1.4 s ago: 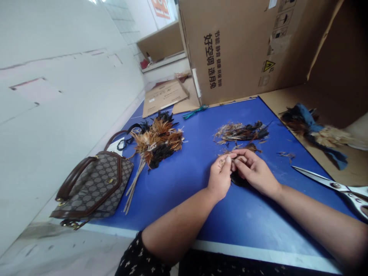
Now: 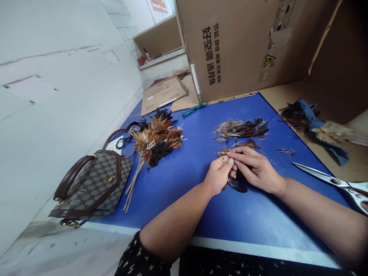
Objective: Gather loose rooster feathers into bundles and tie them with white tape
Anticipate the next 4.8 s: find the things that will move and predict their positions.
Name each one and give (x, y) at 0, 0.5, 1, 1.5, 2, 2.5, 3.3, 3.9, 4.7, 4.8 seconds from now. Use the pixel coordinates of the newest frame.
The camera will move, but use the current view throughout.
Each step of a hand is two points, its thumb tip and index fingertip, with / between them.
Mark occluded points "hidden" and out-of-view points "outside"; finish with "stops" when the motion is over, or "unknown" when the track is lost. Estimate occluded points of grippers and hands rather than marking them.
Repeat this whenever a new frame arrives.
dark rooster feather bundle: (233, 178) (229, 186) (230, 190) (228, 190) (229, 186) (229, 187) (229, 185) (228, 183) (227, 169) (228, 170)
left hand: (235, 158)/(234, 168) (242, 167)/(235, 171) (246, 170)/(238, 178) (248, 175)/(237, 174) (241, 162)/(239, 168) (242, 164)/(236, 169) (237, 159)/(236, 166) (239, 161)/(236, 167) (229, 154)/(227, 156) (226, 153)/(225, 155)
right hand: (237, 163)/(226, 156) (238, 163)/(233, 163) (236, 163)/(229, 162) (233, 165)/(231, 167) (240, 159)/(230, 152) (237, 165)/(226, 156) (237, 162)/(233, 161) (238, 163)/(229, 156) (229, 170)/(228, 174) (230, 173)/(229, 177)

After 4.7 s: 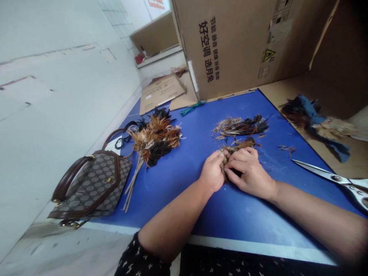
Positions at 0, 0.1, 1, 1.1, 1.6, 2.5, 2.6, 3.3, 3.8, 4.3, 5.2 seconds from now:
dark rooster feather bundle: (227, 167) (227, 168) (231, 170) (233, 174) (233, 180) (231, 182) (230, 182) (229, 186) (228, 186) (226, 184) (228, 179)
left hand: (228, 153)/(226, 154) (225, 151)/(224, 154) (233, 155)/(233, 158) (231, 154)/(231, 159) (236, 156)/(236, 163) (237, 157)/(234, 164) (237, 157)/(234, 165) (242, 161)/(242, 156) (243, 163)/(243, 159) (239, 159)/(235, 165) (238, 158)/(236, 170)
right hand: (228, 169)/(227, 173) (229, 171)/(228, 175) (231, 165)/(230, 165) (233, 164)/(229, 164) (236, 160)/(227, 153) (237, 163)/(226, 151) (236, 163)/(225, 154) (239, 166)/(229, 155) (238, 161)/(236, 165) (238, 160)/(228, 150) (237, 163)/(224, 153)

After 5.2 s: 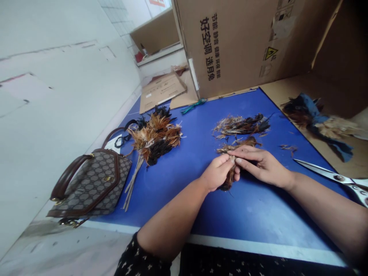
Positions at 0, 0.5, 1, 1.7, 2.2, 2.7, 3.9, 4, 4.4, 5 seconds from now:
dark rooster feather bundle: (229, 178) (228, 170) (220, 151) (230, 165) (236, 171) (232, 172) (230, 175) (229, 175) (230, 173) (210, 161)
left hand: (239, 157)/(237, 169) (233, 155)/(239, 155) (206, 138)/(209, 141) (226, 149)/(230, 153) (233, 154)/(238, 151) (231, 153)/(236, 155) (239, 158)/(237, 167) (239, 158)/(237, 166) (238, 158)/(235, 166) (209, 139)/(211, 146)
right hand: (238, 162)/(225, 152) (234, 161)/(228, 163) (251, 143)/(249, 152) (233, 160)/(226, 160) (232, 159)/(239, 168) (233, 161)/(239, 160) (238, 157)/(231, 155) (238, 157)/(230, 154) (239, 159)/(229, 154) (240, 156)/(233, 150)

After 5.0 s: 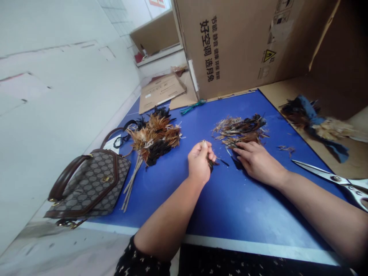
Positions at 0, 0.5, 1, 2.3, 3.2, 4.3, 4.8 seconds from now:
dark rooster feather bundle: (209, 161) (211, 162) (221, 170) (228, 171) (223, 175) (224, 171) (227, 167)
loose brown feather bunch: (243, 140) (248, 137) (248, 137) (248, 137) (246, 140) (238, 145) (240, 154)
left hand: (208, 140)/(210, 147) (208, 140)/(210, 147) (223, 148)/(224, 155) (232, 155)/(231, 163) (225, 149)/(226, 155) (225, 151)/(225, 157) (227, 150)/(227, 160)
right hand: (239, 157)/(232, 150) (227, 163)/(229, 166) (237, 153)/(238, 156) (234, 156)/(233, 156) (238, 154)/(239, 156) (232, 162)/(231, 160) (236, 155)/(228, 147)

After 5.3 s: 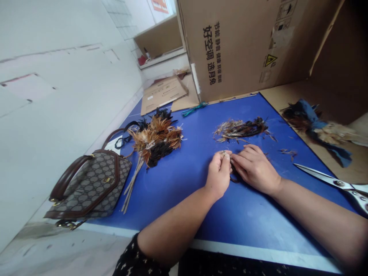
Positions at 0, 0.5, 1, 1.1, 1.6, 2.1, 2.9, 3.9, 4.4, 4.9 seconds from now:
dark rooster feather bundle: (231, 169) (217, 164) (231, 185) (231, 186) (232, 189) (231, 190) (227, 194) (224, 188) (226, 190) (226, 192)
loose brown feather bunch: (243, 159) (248, 155) (260, 147) stops
left hand: (230, 153)/(231, 155) (206, 145)/(212, 152) (235, 156)/(236, 164) (237, 157)/(237, 167) (241, 161)/(241, 168) (239, 160)/(237, 169) (248, 171)/(249, 176) (239, 160)/(234, 168) (240, 159)/(242, 165) (239, 159)/(246, 165)
right hand: (234, 163)/(228, 162) (248, 148)/(244, 145) (242, 161)/(231, 150) (241, 163)/(229, 153) (241, 170)/(228, 159) (239, 170)/(228, 156) (241, 165)/(239, 169) (241, 161)/(230, 151) outside outside

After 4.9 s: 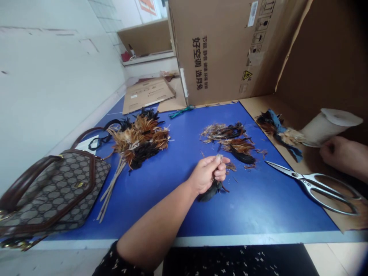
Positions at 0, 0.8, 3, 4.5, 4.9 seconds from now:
dark rooster feather bundle: (212, 187) (213, 190) (219, 193) (219, 204) (219, 198)
white tape strand: (313, 146) (358, 140) (259, 184) (247, 192) (239, 183)
left hand: (224, 157)/(229, 162) (228, 160)/(226, 168) (234, 169)/(232, 177) (247, 184)/(241, 189) (235, 171)/(235, 177)
right hand: (319, 152)/(325, 152) (367, 84)/(360, 95) (274, 183)/(272, 174) (241, 178)/(240, 183) (242, 175)/(235, 168)

